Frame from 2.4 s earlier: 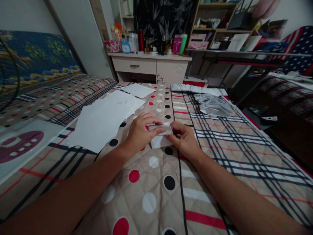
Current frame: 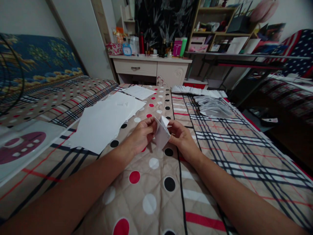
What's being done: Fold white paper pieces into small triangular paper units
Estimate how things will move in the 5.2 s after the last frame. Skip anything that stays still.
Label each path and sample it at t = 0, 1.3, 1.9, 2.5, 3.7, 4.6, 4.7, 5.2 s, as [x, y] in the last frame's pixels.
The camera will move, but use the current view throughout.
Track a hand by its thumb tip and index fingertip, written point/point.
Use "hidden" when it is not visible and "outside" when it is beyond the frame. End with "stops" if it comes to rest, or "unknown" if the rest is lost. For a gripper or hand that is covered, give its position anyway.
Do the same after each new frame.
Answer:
folded white paper: [162, 133] [159, 133] [169, 136] [167, 131] [164, 137] [162, 137] [162, 136] [166, 140]
left hand: [163, 125]/[159, 123] [157, 116]/[162, 121] [163, 134]/[166, 126] [166, 132]/[164, 122] [160, 125]/[162, 126] [163, 126]/[158, 119] [165, 126]/[160, 122] [172, 135]/[167, 134]
right hand: [162, 135]/[163, 124] [168, 128]/[168, 130] [168, 125]/[170, 129] [173, 122]/[170, 128] [166, 127]/[170, 134] [166, 128]/[165, 133] [167, 127]/[166, 133] [172, 124]/[172, 133]

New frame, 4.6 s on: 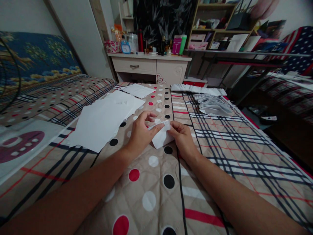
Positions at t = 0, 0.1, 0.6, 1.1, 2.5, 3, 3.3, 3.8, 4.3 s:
folded white paper: [162, 134] [162, 134] [166, 138] [165, 124] [160, 132] [163, 138] stops
left hand: [163, 124]/[158, 117] [165, 124]/[159, 121] [171, 132]/[166, 132] [161, 125]/[157, 123] [159, 122]/[158, 128] [162, 131]/[151, 136] [163, 137]/[155, 130] [162, 139]/[160, 124] [161, 136]/[158, 130]
right hand: [165, 126]/[165, 131] [166, 125]/[166, 130] [171, 122]/[172, 131] [175, 118]/[174, 124] [166, 129]/[165, 129] [170, 130]/[171, 134] [165, 134]/[170, 131] [166, 134]/[166, 126] [168, 134]/[168, 132]

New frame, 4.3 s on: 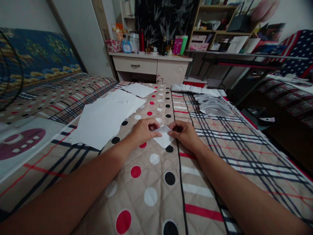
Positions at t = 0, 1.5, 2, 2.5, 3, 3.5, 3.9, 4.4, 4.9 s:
folded white paper: [164, 136] [163, 136] [163, 136] [164, 136] [164, 136] [164, 136] [165, 127] [165, 126] [165, 130]
left hand: [162, 135]/[159, 129] [156, 135]/[158, 138] [154, 135]/[159, 140] [154, 135]/[159, 140] [153, 136]/[159, 140] [152, 136]/[158, 141] [153, 127]/[158, 122] [164, 130]/[160, 129] [162, 132]/[154, 137]
right hand: [169, 133]/[169, 131] [174, 138]/[165, 141] [172, 138]/[164, 142] [174, 136]/[170, 138] [177, 137]/[171, 141] [167, 140]/[175, 134] [169, 132]/[178, 134] [168, 131]/[180, 133] [167, 134]/[180, 134]

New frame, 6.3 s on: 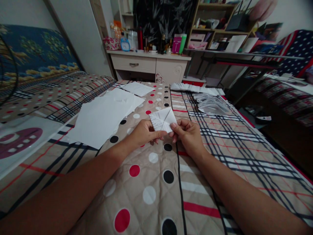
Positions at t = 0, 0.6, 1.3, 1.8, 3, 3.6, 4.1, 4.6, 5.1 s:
folded white paper: [163, 121] [159, 119] [163, 127] [164, 131] [163, 138] [162, 138] [163, 137] [163, 132] [162, 130]
left hand: [171, 132]/[163, 135] [157, 114]/[150, 125] [156, 116]/[159, 123] [162, 134]/[161, 130] [156, 132]/[160, 136] [156, 133]/[160, 137] [162, 138]/[158, 137] [165, 136]/[156, 133] [164, 133]/[154, 131]
right hand: [169, 123]/[173, 129] [162, 132]/[169, 142] [166, 131]/[167, 132] [166, 132]/[169, 127] [173, 135]/[165, 140] [173, 136]/[165, 139] [167, 139]/[167, 139] [165, 135]/[169, 134] [168, 128]/[168, 130]

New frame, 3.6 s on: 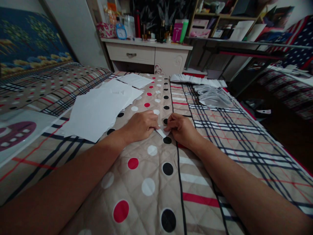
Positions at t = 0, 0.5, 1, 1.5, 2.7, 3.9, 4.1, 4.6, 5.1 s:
folded white paper: [162, 131] [162, 130] [162, 125] [162, 122] [164, 123] [162, 127] [161, 126] [169, 121] [165, 116]
left hand: [155, 125]/[159, 130] [162, 131]/[157, 130] [164, 129]/[156, 126] [164, 126]/[154, 124] [157, 114]/[160, 118] [165, 116]/[162, 121] [163, 113]/[159, 116] [155, 117]/[162, 107] [160, 114]/[161, 120]
right hand: [172, 128]/[164, 132] [166, 131]/[166, 132] [164, 127]/[169, 126] [168, 120]/[168, 123] [171, 117]/[174, 127] [167, 115]/[173, 129] [167, 114]/[173, 129] [175, 111]/[184, 123] [183, 106]/[182, 127]

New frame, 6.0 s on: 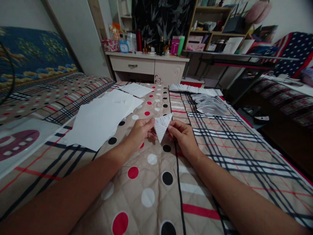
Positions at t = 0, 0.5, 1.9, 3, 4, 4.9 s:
folded white paper: [162, 125] [169, 132] [159, 128] [161, 126] [159, 137] [156, 135]
left hand: [159, 118]/[160, 128] [158, 134]/[176, 124] [167, 134]/[158, 134] [168, 130]/[162, 125] [162, 133]/[161, 134] [161, 122]/[156, 128]
right hand: [167, 126]/[167, 129] [170, 131]/[171, 130] [162, 130]/[165, 130] [166, 128]/[168, 128] [163, 133]/[167, 135] [160, 136]/[169, 141]

